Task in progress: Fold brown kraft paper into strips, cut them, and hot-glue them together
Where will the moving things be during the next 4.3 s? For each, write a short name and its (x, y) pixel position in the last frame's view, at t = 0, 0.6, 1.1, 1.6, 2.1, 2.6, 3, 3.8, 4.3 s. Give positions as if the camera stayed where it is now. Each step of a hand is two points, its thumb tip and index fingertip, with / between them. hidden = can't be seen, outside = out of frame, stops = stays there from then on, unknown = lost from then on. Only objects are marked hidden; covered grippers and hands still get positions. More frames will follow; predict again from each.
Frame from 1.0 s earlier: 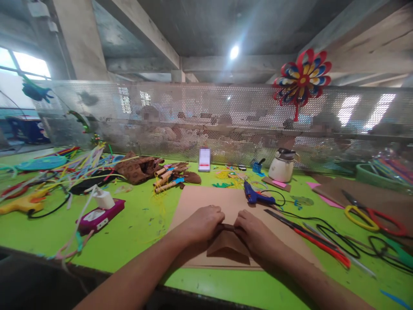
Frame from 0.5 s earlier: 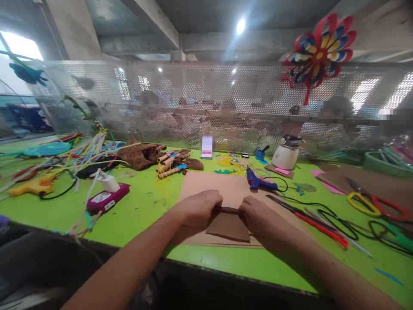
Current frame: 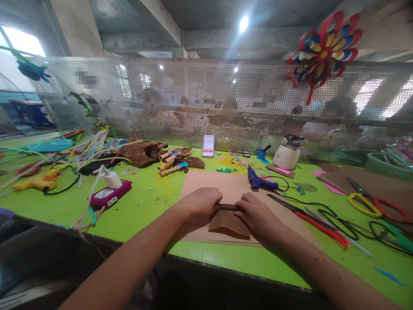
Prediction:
right hand: (238, 210)/(237, 214) (241, 211)/(239, 217) (243, 221)/(240, 218) (243, 224)/(238, 217) (236, 210)/(234, 217) (241, 209)/(238, 214) (241, 206)/(240, 213) (242, 205)/(245, 211) (246, 202)/(254, 212)

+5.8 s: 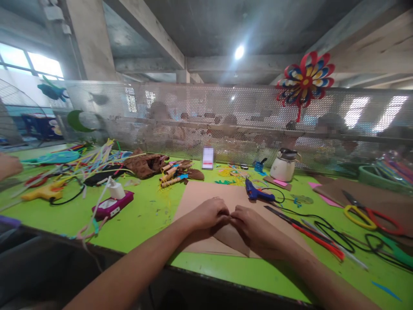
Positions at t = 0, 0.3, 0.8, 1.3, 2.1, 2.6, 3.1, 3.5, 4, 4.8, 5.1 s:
small piece of brown kraft paper: (231, 237) (230, 234) (231, 233) (231, 231) (233, 230) (228, 226) (227, 227) (227, 227) (235, 232) (237, 234) (239, 234)
left hand: (232, 220)/(230, 219) (230, 221)/(227, 221) (230, 220)/(229, 221) (226, 218)/(229, 220) (227, 223)/(224, 224) (225, 208)/(220, 218) (229, 215)/(219, 221) (228, 217)/(225, 221) (235, 222)/(230, 225) (230, 225)/(226, 227) (230, 222)/(224, 226)
right hand: (232, 219)/(231, 226) (233, 223)/(232, 226) (235, 219)/(233, 223) (235, 219)/(236, 225) (248, 229)/(247, 232) (243, 223)/(242, 225) (245, 231)/(242, 228) (238, 226)/(232, 216) (238, 222)/(239, 229) (237, 224)/(244, 232) (241, 222)/(248, 231)

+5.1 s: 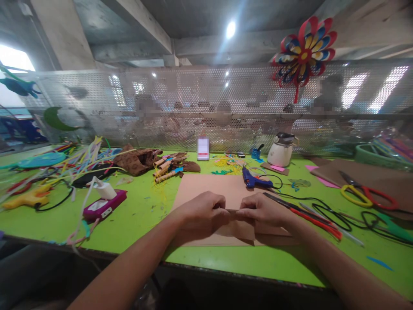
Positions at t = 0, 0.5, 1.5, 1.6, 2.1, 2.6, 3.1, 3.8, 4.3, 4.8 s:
small piece of brown kraft paper: (236, 225) (235, 219) (236, 214) (231, 215) (226, 222) (223, 220) (224, 220) (226, 218) (231, 218) (230, 218)
left hand: (227, 214)/(221, 218) (224, 207)/(219, 210) (231, 206)/(232, 208) (224, 191)/(225, 194) (227, 214)/(223, 215) (220, 213)/(221, 212) (219, 216)/(217, 219) (218, 216)/(216, 219) (217, 214)/(218, 216) (220, 212)/(218, 215)
right hand: (237, 213)/(245, 221) (244, 208)/(247, 217) (245, 211)/(236, 213) (240, 211)/(234, 215) (225, 211)/(226, 218) (224, 211)/(223, 215) (234, 212)/(235, 217) (240, 213)/(241, 219) (247, 213)/(245, 217) (246, 215)/(245, 220)

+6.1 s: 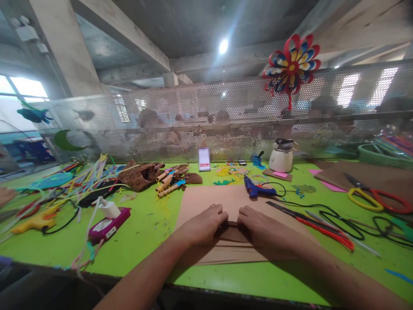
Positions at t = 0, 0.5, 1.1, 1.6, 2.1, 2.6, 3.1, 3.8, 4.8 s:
small piece of brown kraft paper: (232, 232) (233, 232) (228, 229) (231, 229) (234, 219) (237, 215) (240, 210) (237, 205) (233, 210)
left hand: (221, 231)/(225, 229) (225, 227)/(224, 230) (230, 214)/(220, 228) (235, 222)/(235, 229) (237, 234)/(239, 220) (233, 217)/(232, 226) (230, 215)/(229, 218) (224, 208)/(222, 202) (224, 210)/(224, 208)
right hand: (247, 231)/(245, 235) (247, 227)/(245, 234) (244, 239)/(240, 236) (237, 217)/(234, 214) (240, 212)/(240, 214) (242, 207)/(243, 212) (246, 212)/(243, 207) (250, 203)/(250, 204) (244, 210)/(243, 212)

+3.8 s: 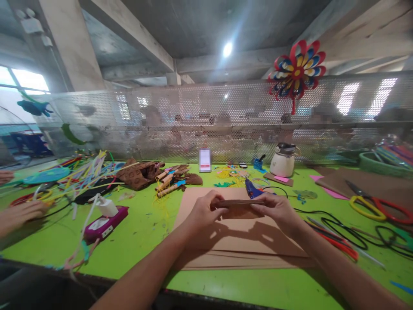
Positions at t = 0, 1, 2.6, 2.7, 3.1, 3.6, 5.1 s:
small piece of brown kraft paper: (239, 208) (235, 213) (245, 232) (245, 235) (241, 245) (231, 236) (236, 235)
left hand: (226, 211)/(224, 205) (226, 213)/(226, 211) (231, 211)/(233, 213) (233, 228)/(235, 214) (230, 230)/(232, 233) (223, 226)/(225, 228) (225, 234)/(227, 236)
right hand: (253, 207)/(252, 208) (246, 213)/(245, 216) (243, 216)/(237, 219) (240, 220)/(236, 225) (238, 232)/(235, 235) (238, 228)/(237, 232) (248, 233)/(247, 236)

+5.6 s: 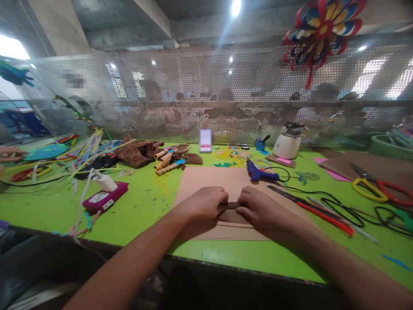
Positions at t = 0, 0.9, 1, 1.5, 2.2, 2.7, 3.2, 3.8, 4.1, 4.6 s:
small piece of brown kraft paper: (233, 212) (230, 213) (229, 213) (227, 213) (229, 201) (229, 198) (239, 202) (243, 212) (242, 207) (237, 207)
left hand: (225, 208)/(223, 211) (217, 210)/(221, 213) (218, 211)/(220, 213) (220, 210)/(217, 213) (228, 199)/(216, 210) (229, 201)/(225, 207) (235, 202)/(235, 204) (234, 194)/(236, 197) (239, 203)/(240, 189) (236, 200)/(235, 202)
right hand: (240, 209)/(241, 211) (249, 213)/(246, 217) (247, 213)/(246, 218) (243, 217)/(241, 217) (249, 216)/(245, 212) (248, 199)/(238, 190) (247, 210)/(234, 190) (244, 208)/(238, 209) (239, 200)/(233, 202) (240, 204)/(237, 208)

